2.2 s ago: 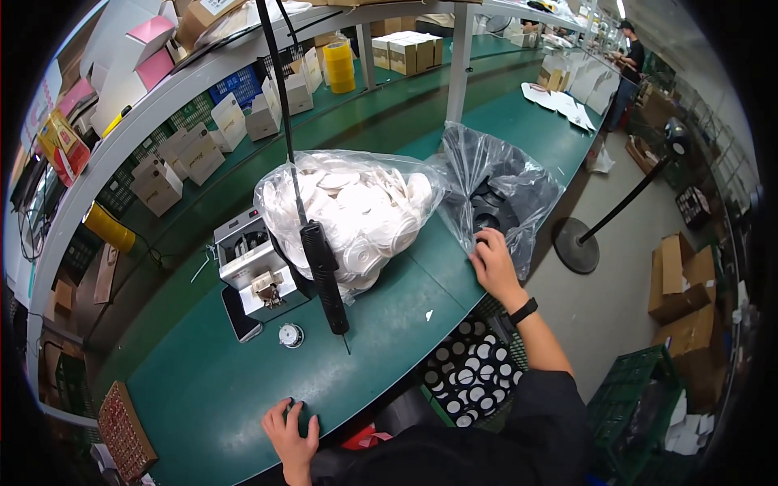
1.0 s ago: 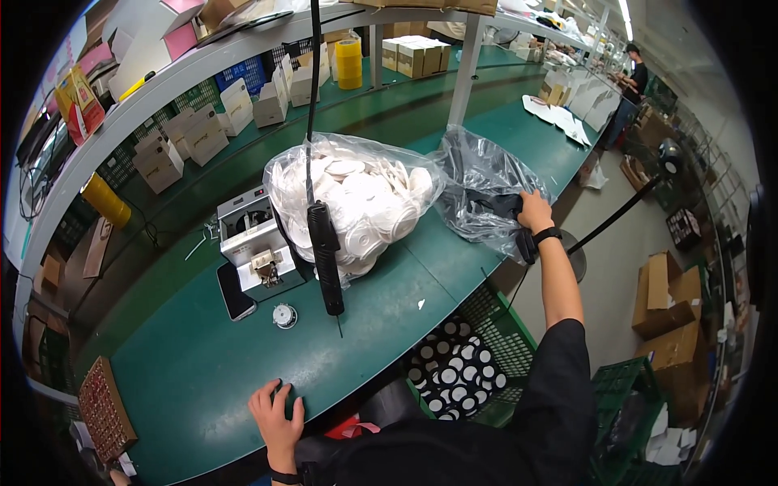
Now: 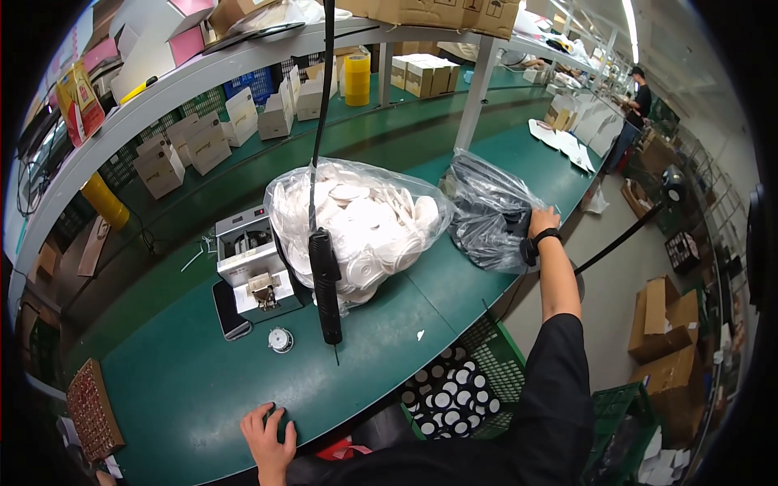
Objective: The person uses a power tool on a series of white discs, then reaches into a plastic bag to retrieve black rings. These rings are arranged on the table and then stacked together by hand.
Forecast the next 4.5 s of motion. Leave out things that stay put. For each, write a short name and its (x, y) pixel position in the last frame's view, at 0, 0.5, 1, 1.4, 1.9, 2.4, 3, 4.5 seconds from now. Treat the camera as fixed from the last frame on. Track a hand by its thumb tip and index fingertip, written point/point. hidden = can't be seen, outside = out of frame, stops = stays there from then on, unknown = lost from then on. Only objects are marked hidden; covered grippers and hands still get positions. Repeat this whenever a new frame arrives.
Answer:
stack of black rings: hidden hidden hidden (523, 221) (519, 221) (537, 203) (478, 279) (302, 377)
left hand: (288, 428)/(280, 414) (288, 429)/(279, 415) (286, 429)/(278, 415) (288, 431)/(279, 417) (290, 428)/(279, 414) (294, 424)/(282, 411) (291, 427)/(280, 416) (198, 413)/(200, 408)
right hand: (534, 232)/(536, 212) (531, 228)/(529, 209) (540, 210)/(539, 209) (538, 221)/(540, 215) (528, 236)/(533, 224) (543, 200)/(539, 191) (460, 269)/(473, 251) (303, 373)/(295, 362)

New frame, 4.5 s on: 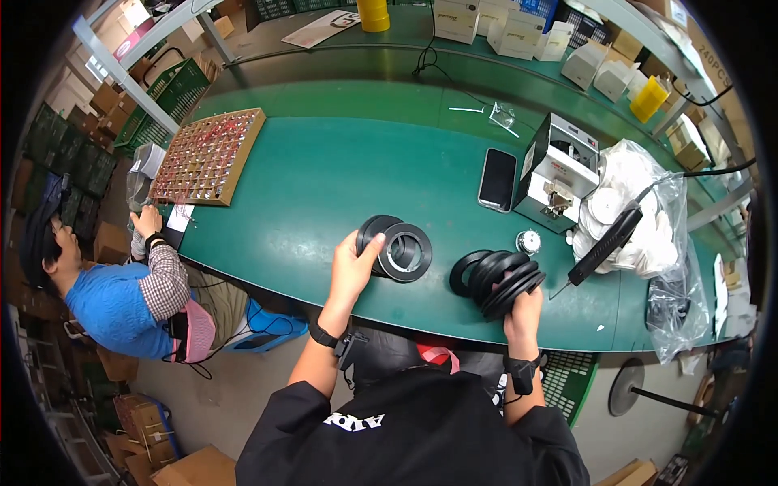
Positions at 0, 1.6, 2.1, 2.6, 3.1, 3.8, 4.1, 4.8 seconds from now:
stack of black rings: (504, 282) (497, 321) (493, 319) (465, 314) (426, 324) (416, 283) (419, 233) (433, 195)
black ring: (472, 275) (472, 278) (472, 278) (458, 269) (455, 266) (445, 228) (449, 189) (459, 155)
black ring: (405, 253) (412, 259) (412, 259) (412, 259) (401, 256) (393, 221) (398, 192) (411, 156)
black ring: hidden (352, 234) (352, 234) (354, 235) (352, 236) (342, 214) (348, 196) (361, 152)
black ring: hidden (330, 219) (303, 231) (309, 230) (306, 233) (291, 225) (300, 190) (310, 157)
left hand: (381, 236)/(382, 233) (326, 229)/(324, 230) (305, 236)/(284, 222) (340, 247)/(332, 226) (352, 270)/(343, 240) (344, 252)/(337, 222) (342, 222)/(336, 204) (344, 149)/(343, 146)
right hand: (508, 280)/(510, 266) (494, 304)/(492, 296) (494, 301)/(491, 293) (474, 298)/(471, 286) (443, 309)/(430, 294) (433, 269)/(418, 252) (434, 221)/(420, 207) (444, 183)/(431, 171)

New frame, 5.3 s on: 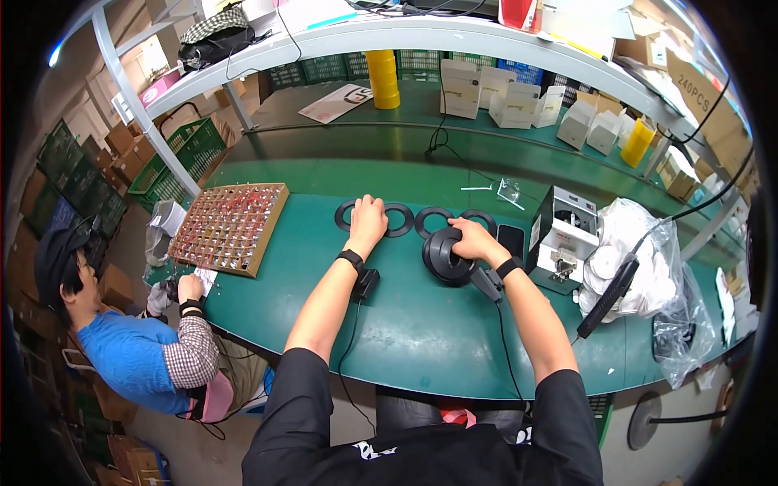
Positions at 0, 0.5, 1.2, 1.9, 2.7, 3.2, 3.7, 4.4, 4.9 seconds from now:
stack of black rings: (449, 256) (443, 256) (429, 342) (451, 335) (454, 335) (456, 335) (453, 335) (454, 335) (447, 341)
black ring: (394, 220) (393, 219) (389, 236) stops
black ring: hidden hidden hidden (397, 335) (386, 342) (384, 361) (384, 361) (401, 345) (319, 256)
black ring: hidden hidden hidden hidden hidden (331, 309) (361, 317) (360, 311) (288, 247)
left hand: (380, 212)/(380, 210) (387, 219)/(383, 214) (405, 345)/(409, 332) (390, 337)/(395, 328) (379, 324)/(376, 326) (322, 299)/(312, 295) (368, 324)/(346, 304) (386, 330)/(369, 311) (308, 250)/(294, 242)
right hand: (457, 246)/(451, 233) (459, 242)/(448, 225) (444, 337)/(444, 329) (457, 332)/(455, 320) (455, 330)/(449, 330) (457, 331)/(453, 327) (456, 332)/(453, 327) (455, 332)/(453, 326) (449, 335)/(447, 331)

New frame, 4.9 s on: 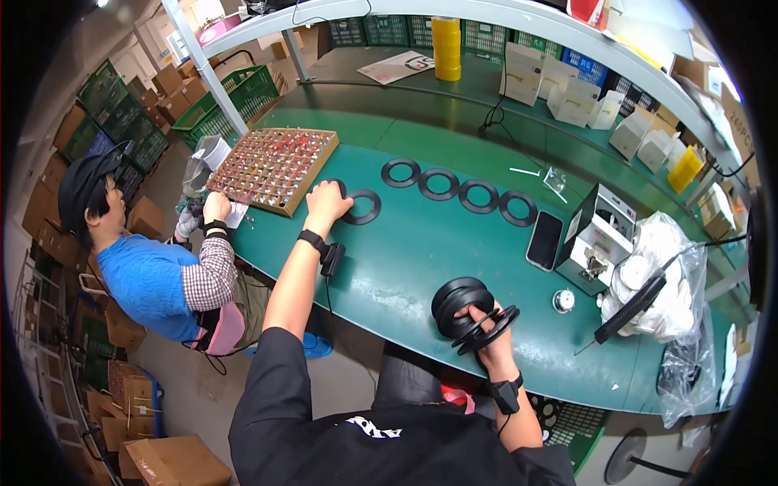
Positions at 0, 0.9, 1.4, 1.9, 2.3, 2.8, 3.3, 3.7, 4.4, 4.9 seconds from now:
stack of black rings: (469, 313) (473, 318) (470, 315) (470, 316) (470, 316) (468, 315) (467, 317) (464, 317) (498, 277) (500, 284)
black ring: (439, 185) (439, 185) (439, 185) (439, 185) (432, 211) (436, 200) (440, 185) stops
black ring: (400, 173) (407, 166) (403, 189) (401, 239) (399, 246) (399, 246) (399, 246) (399, 246) (406, 248) (410, 263)
black ring: (360, 207) (364, 188) (364, 188) (364, 188) (364, 188) (364, 188) (364, 188) (364, 185) (405, 170) (405, 170)
black ring: (329, 194) (339, 171) (339, 171) (339, 171) (339, 171) (339, 171) (339, 171) (342, 167) (372, 160) (372, 160)
left hand: (349, 202)/(336, 192) (412, 190)/(407, 173) (410, 210)/(404, 195) (417, 255)/(411, 238) (448, 247)/(444, 221) (476, 242)/(475, 211) (439, 207)/(441, 179) (357, 180)/(345, 164) (418, 278)/(416, 245) (424, 291)/(419, 263)
right hand: (472, 308)/(471, 303) (472, 310)/(471, 305) (471, 308)/(469, 302) (470, 307)/(468, 301) (469, 306)/(468, 303) (470, 307)/(469, 302) (468, 307)/(468, 304) (465, 308)/(465, 306) (518, 278)/(510, 254) (520, 288)/(512, 260)

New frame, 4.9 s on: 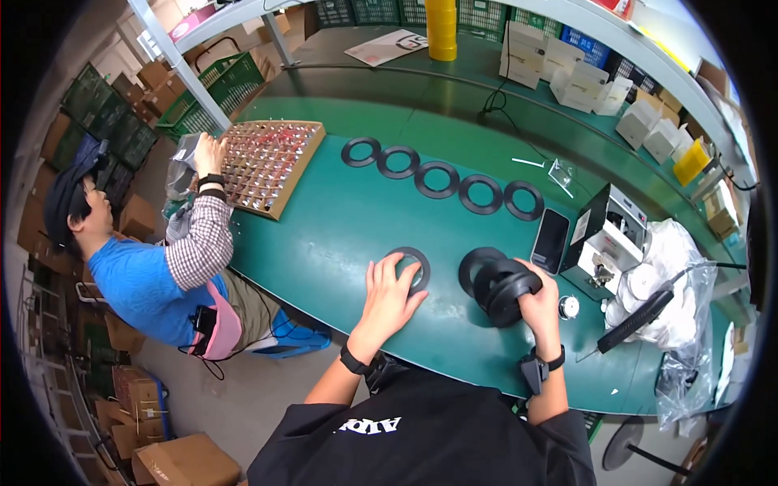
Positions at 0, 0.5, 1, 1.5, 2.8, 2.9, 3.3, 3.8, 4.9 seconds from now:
stack of black rings: (502, 288) (515, 312) (533, 305) (545, 308) (484, 340) (488, 341) (481, 325) (500, 272) (492, 296)
black ring: (405, 271) (405, 255) (405, 255) (405, 255) (393, 252) (397, 248) (400, 239) (406, 206) (412, 209)
black ring: (483, 270) (476, 278) (460, 276) (453, 276) (439, 276) (440, 276) (436, 273) (451, 226) (457, 222)
black ring: hidden hidden (508, 317) (485, 321) (394, 323) stops
black ring: hidden hidden hidden (522, 281) (489, 288) (490, 289) (488, 280) (506, 238) (511, 234)
left hand: (421, 296)/(415, 266) (453, 300)/(450, 268) (452, 309)/(454, 279) (471, 319)/(483, 305) (433, 288)/(418, 249) (438, 285)/(420, 246) (429, 266)/(418, 236) (435, 216)/(423, 201) (440, 238)/(432, 214)
right hand: (523, 293)/(515, 262) (524, 303)/(522, 291) (540, 299)/(543, 292) (551, 300)/(552, 295) (497, 332)/(479, 308) (497, 331)/(484, 308) (498, 316)/(486, 291) (515, 270)/(507, 248) (499, 287)/(493, 270)

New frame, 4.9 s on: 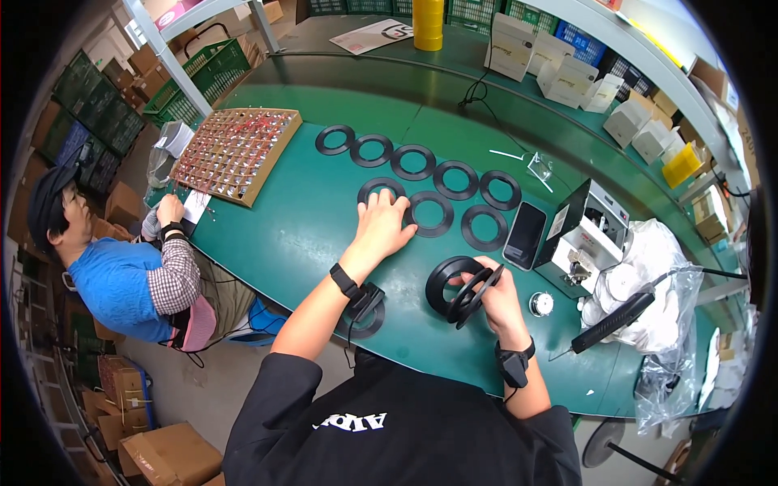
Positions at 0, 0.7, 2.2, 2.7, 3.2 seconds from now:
stack of black rings: (461, 290) (464, 280) (436, 286) (482, 314) (482, 316)
black ring: hidden hidden (409, 259) (409, 259) (379, 259)
left hand: (411, 229)/(403, 205) (440, 251)/(437, 235) (365, 270)/(354, 251) (376, 304)/(372, 267) (373, 281)/(365, 267)
right hand: (468, 281)/(463, 263) (466, 262)/(464, 246) (443, 285)/(437, 255) (491, 311)/(480, 286) (482, 302)/(482, 289)

